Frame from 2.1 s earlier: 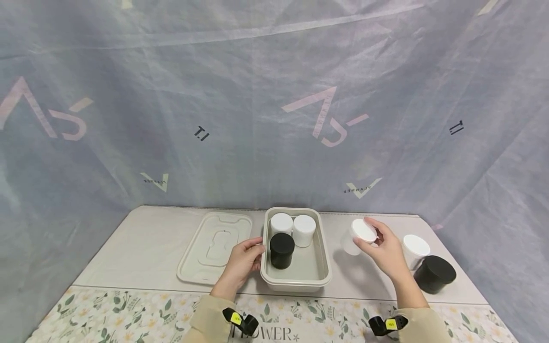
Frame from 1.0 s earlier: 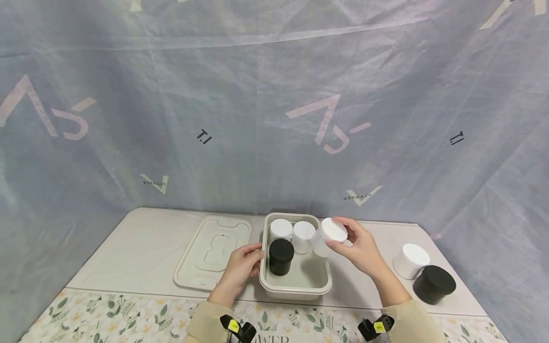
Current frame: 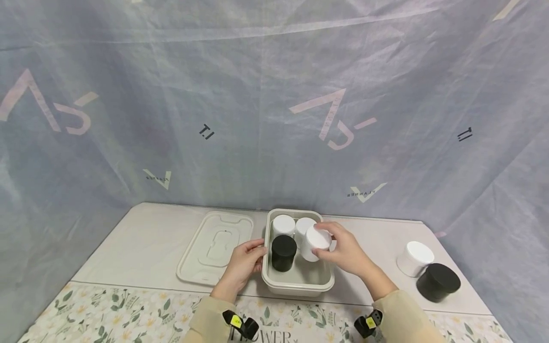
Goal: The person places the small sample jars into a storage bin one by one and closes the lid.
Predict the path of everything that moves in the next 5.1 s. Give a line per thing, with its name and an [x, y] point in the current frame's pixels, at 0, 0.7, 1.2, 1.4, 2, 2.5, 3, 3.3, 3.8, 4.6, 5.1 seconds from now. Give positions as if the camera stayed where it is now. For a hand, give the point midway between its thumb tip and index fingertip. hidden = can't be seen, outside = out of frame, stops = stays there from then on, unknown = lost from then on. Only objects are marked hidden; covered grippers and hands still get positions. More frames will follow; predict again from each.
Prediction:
right hand: [315, 240] [310, 246] [311, 247] [311, 246] [329, 240] [358, 240] [388, 242] [402, 243] [415, 248] [417, 251] [413, 247]

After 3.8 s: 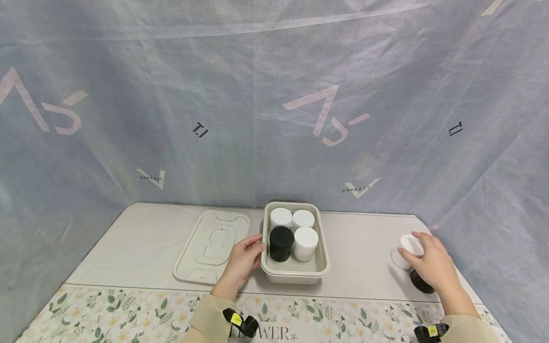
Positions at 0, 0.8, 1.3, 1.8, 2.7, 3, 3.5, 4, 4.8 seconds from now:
white sample jar: [407, 251] [407, 251] [403, 245] [390, 239] [364, 235] [356, 233] [338, 235] [316, 240] [289, 251]
right hand: [408, 241] [410, 245] [407, 240] [394, 234] [367, 230] [359, 229] [341, 230] [320, 235] [291, 248]

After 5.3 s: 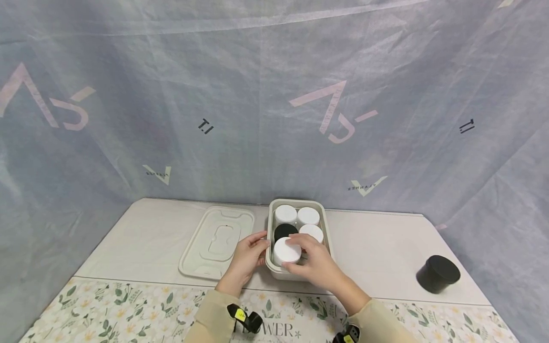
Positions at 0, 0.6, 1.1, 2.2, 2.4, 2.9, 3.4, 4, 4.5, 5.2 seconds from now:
right hand: [286, 255] [286, 258] [291, 254] [345, 237] [356, 236] [381, 232] [409, 232] [438, 241] [439, 248] [436, 254]

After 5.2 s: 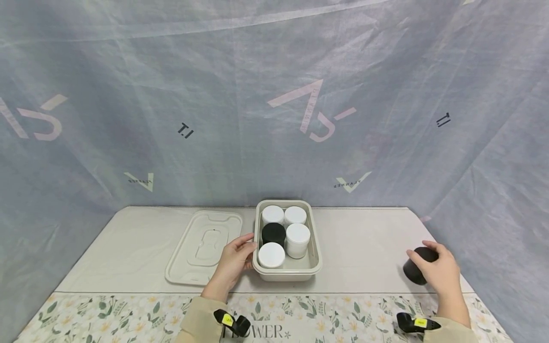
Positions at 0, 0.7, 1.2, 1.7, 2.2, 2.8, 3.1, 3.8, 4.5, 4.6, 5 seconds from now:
black sample jar: [420, 265] [402, 258] [386, 254] [368, 249] [351, 243] [329, 236] [317, 239] [297, 251] stops
right hand: [420, 246] [401, 242] [383, 238] [363, 234] [346, 229] [325, 224] [311, 229] [289, 247] stops

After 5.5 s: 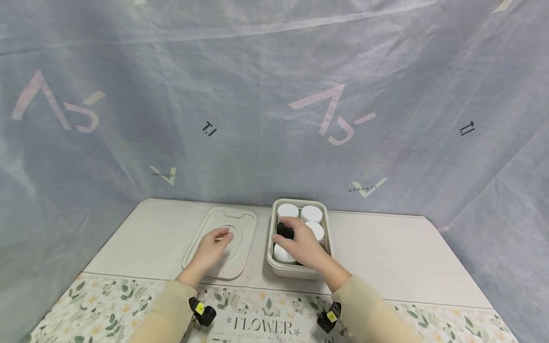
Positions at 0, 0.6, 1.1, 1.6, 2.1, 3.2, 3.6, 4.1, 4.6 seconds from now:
off-white storage bin lid: [221, 241] [221, 241] [222, 241] [222, 241] [220, 238] [220, 235] [224, 239] [231, 242] [248, 241]
left hand: [230, 231] [203, 230] [200, 232] [199, 232] [196, 229] [195, 217] [206, 217] [223, 216] [237, 222]
right hand: [276, 227] [240, 222] [235, 234] unknown

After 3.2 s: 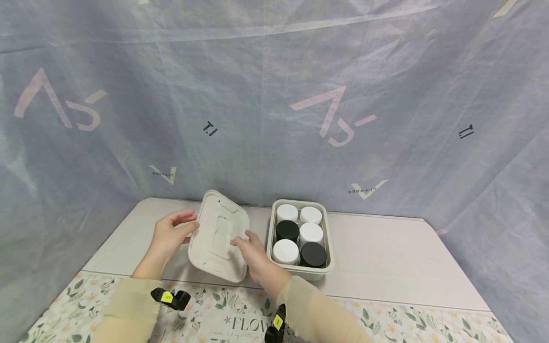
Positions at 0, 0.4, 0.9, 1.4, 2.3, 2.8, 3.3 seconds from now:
off-white storage bin lid: [220, 235] [224, 239] [231, 242] [248, 241] [256, 238] [265, 235] [277, 234]
left hand: [195, 217] [206, 217] [223, 216] [236, 222] [229, 236] [224, 226] [234, 219]
right hand: [239, 236] [224, 226] [228, 220] [244, 223] [276, 211] [291, 213] [307, 219]

